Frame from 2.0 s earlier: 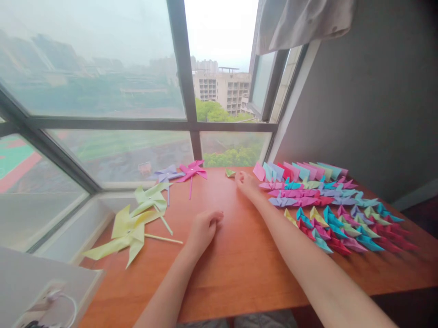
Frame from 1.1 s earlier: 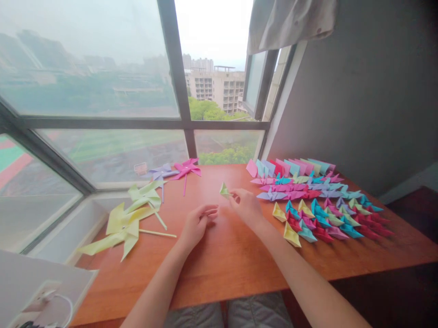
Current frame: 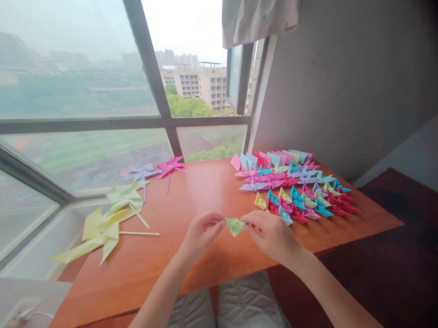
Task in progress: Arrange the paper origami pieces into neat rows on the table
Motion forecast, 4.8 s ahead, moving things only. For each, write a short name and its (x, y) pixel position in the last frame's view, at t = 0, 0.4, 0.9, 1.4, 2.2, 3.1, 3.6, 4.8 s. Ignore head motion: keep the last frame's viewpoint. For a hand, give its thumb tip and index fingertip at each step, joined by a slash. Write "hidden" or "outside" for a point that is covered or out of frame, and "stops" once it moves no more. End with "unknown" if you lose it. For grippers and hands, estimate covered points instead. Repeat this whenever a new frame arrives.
light green paper boat: (234, 226) (276, 209) (373, 201) (358, 204) stops
pink paper pinwheel: (170, 167) (170, 167) (170, 167) (170, 167) (170, 167) (170, 167) (174, 167) (219, 162)
left hand: (226, 224)/(227, 223) (231, 218)/(232, 218) (211, 210)/(212, 210) (209, 211)/(211, 211) (210, 210)/(214, 208) (177, 191)/(181, 188) (178, 188)/(177, 190) (225, 187)/(223, 183)
right hand: (249, 225)/(242, 225) (293, 214)/(287, 212) (387, 211)/(385, 208) (370, 210)/(367, 207) (281, 190)/(277, 182) (210, 197)/(205, 194) (210, 196)/(204, 193) (221, 185)/(215, 181)

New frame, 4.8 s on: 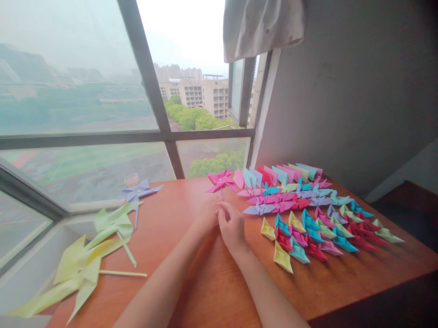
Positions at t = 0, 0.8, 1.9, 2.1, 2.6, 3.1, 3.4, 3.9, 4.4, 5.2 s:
yellow paper pinwheel: (81, 271) (81, 271) (48, 293) (99, 235) (210, 191) (219, 198) (221, 201) stops
left hand: (227, 209)/(225, 204) (205, 222)/(206, 225) (130, 312)/(137, 310) (137, 306)/(141, 310) (174, 290)/(177, 294) (175, 292)/(177, 297) (175, 292)/(178, 296) (176, 293)/(178, 296) (176, 292)/(179, 294) (158, 271)/(159, 275)
right hand: (222, 211)/(216, 206) (219, 213)/(215, 208) (140, 288)/(140, 285) (165, 263)/(167, 265) (231, 226)/(232, 233) (235, 230)/(236, 236) (235, 232)/(236, 237) (236, 233)/(236, 238) (230, 237)/(229, 230) (224, 235)/(222, 226)

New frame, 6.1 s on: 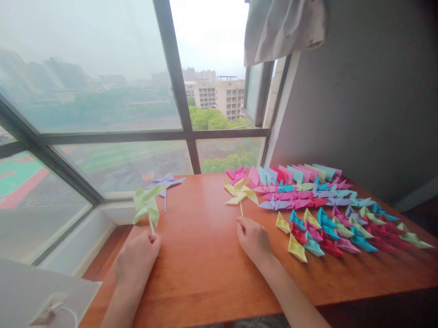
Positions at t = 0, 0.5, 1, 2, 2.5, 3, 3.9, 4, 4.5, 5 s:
light green paper pinwheel: (146, 204) (204, 196) (228, 208) (240, 214) (247, 210) (249, 211) (247, 215) stops
lavender paper pinwheel: (166, 183) (166, 183) (166, 183) (166, 183) (166, 183) (166, 183) (166, 183) (166, 183) (166, 183) (175, 185)
left hand: (154, 234)/(152, 245) (203, 247)/(202, 257) (233, 256)/(233, 264) (228, 240)/(233, 228) (235, 231)/(239, 227) (238, 232)/(241, 226) (238, 238)/(242, 229) (237, 235)/(240, 227) (168, 203)/(165, 194) (175, 211)/(172, 217)
right hand: (241, 225)/(235, 222) (226, 236)/(222, 237) (237, 240)/(237, 250) (257, 246)/(253, 251) (258, 240)/(255, 246) (256, 240)/(256, 248) (255, 241)/(250, 240) (257, 240)/(252, 241) (257, 240)/(252, 242) (252, 238)/(246, 240)

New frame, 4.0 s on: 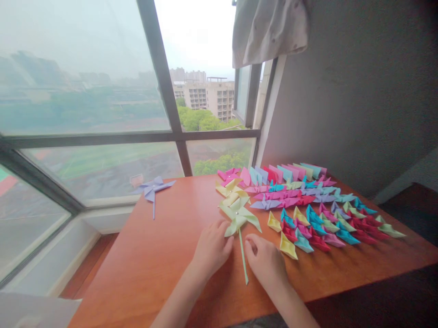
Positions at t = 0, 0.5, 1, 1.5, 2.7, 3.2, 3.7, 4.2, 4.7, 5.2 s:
lavender paper pinwheel: (154, 188) (154, 188) (164, 189) (220, 184) (233, 195) stops
left hand: (229, 238)/(232, 229) (156, 209)/(153, 199) (165, 218)/(161, 224) (216, 228)/(214, 235) (234, 240)/(232, 251) (207, 236)/(212, 241) (197, 213)/(201, 218) (194, 216)/(197, 218) (195, 216)/(197, 219) (195, 215)/(197, 213)
right hand: (249, 242)/(244, 243) (250, 242)/(244, 244) (245, 241)/(238, 243) (224, 227)/(219, 226) (252, 239)/(246, 238) (201, 242)/(194, 254) (192, 219)/(184, 221) (190, 222)/(180, 227) (190, 224)/(181, 227) (189, 225)/(182, 223)

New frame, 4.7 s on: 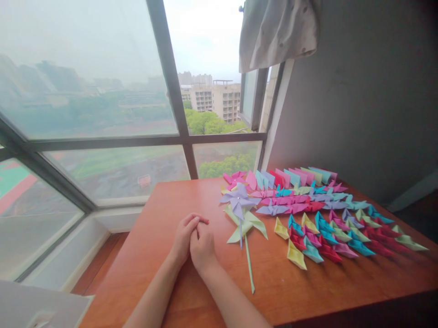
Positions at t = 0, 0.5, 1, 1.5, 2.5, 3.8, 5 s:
left hand: (202, 219)/(204, 222) (201, 219)/(204, 216) (201, 221)/(204, 208) (205, 224)/(207, 210) (205, 222)/(204, 206) (204, 221)/(206, 209) (206, 223)/(209, 231)
right hand: (196, 227)/(187, 229) (195, 228)/(189, 226) (195, 229)/(188, 222) (199, 230)/(193, 219) (197, 232)/(192, 222) (197, 234)/(193, 223) (198, 236)/(191, 230)

